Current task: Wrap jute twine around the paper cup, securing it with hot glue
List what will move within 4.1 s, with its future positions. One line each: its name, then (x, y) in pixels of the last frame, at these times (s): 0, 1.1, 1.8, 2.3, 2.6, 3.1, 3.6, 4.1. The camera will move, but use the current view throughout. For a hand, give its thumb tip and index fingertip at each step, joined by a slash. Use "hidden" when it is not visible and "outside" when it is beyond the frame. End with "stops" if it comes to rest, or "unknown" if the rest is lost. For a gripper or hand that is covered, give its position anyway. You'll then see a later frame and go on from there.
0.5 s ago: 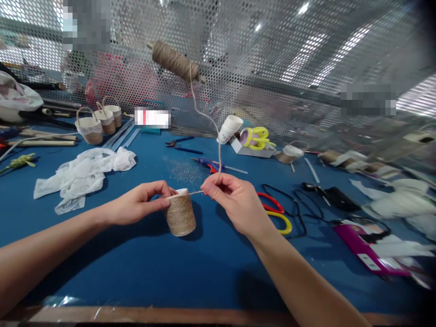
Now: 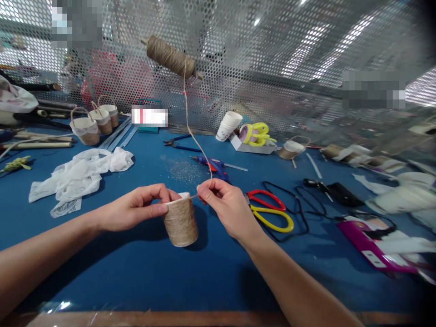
twine-wrapped paper cup: (181, 221) (184, 230) (180, 221) (178, 222) (178, 222) (178, 223) (174, 221) (169, 284)
jute twine strand: (205, 158) (204, 160) (198, 159) (193, 160) (193, 160) (198, 150) (198, 130) (183, 179)
left hand: (170, 205)/(165, 211) (166, 206)/(165, 211) (180, 213)/(180, 205) (182, 209)/(177, 213) (180, 210)/(176, 214) (181, 210)/(172, 214) (173, 204)/(166, 207) (175, 260)/(170, 255)
right hand: (197, 185)/(199, 194) (199, 192)/(204, 200) (188, 199)/(196, 204) (185, 199)/(193, 206) (183, 200)/(192, 206) (193, 159)/(197, 162) (202, 138)/(195, 136) (211, 253)/(209, 270)

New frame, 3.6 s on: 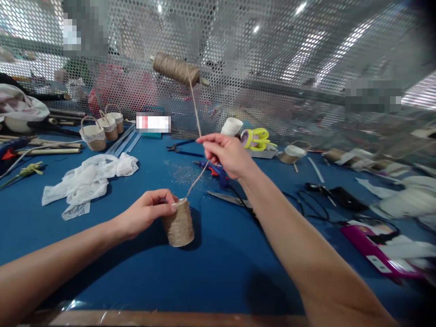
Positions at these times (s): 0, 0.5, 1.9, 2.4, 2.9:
twine-wrapped paper cup: (178, 223) (176, 282) (180, 205) stops
blue hot glue gun: (217, 172) (217, 172) hidden (225, 209) (225, 208)
jute twine strand: (201, 138) (187, 183) (163, 162) stops
left hand: (178, 207)/(171, 211) (181, 260)/(176, 256) (175, 197)/(170, 205) stops
right hand: (204, 144)/(197, 142) (215, 255)/(213, 272) unknown

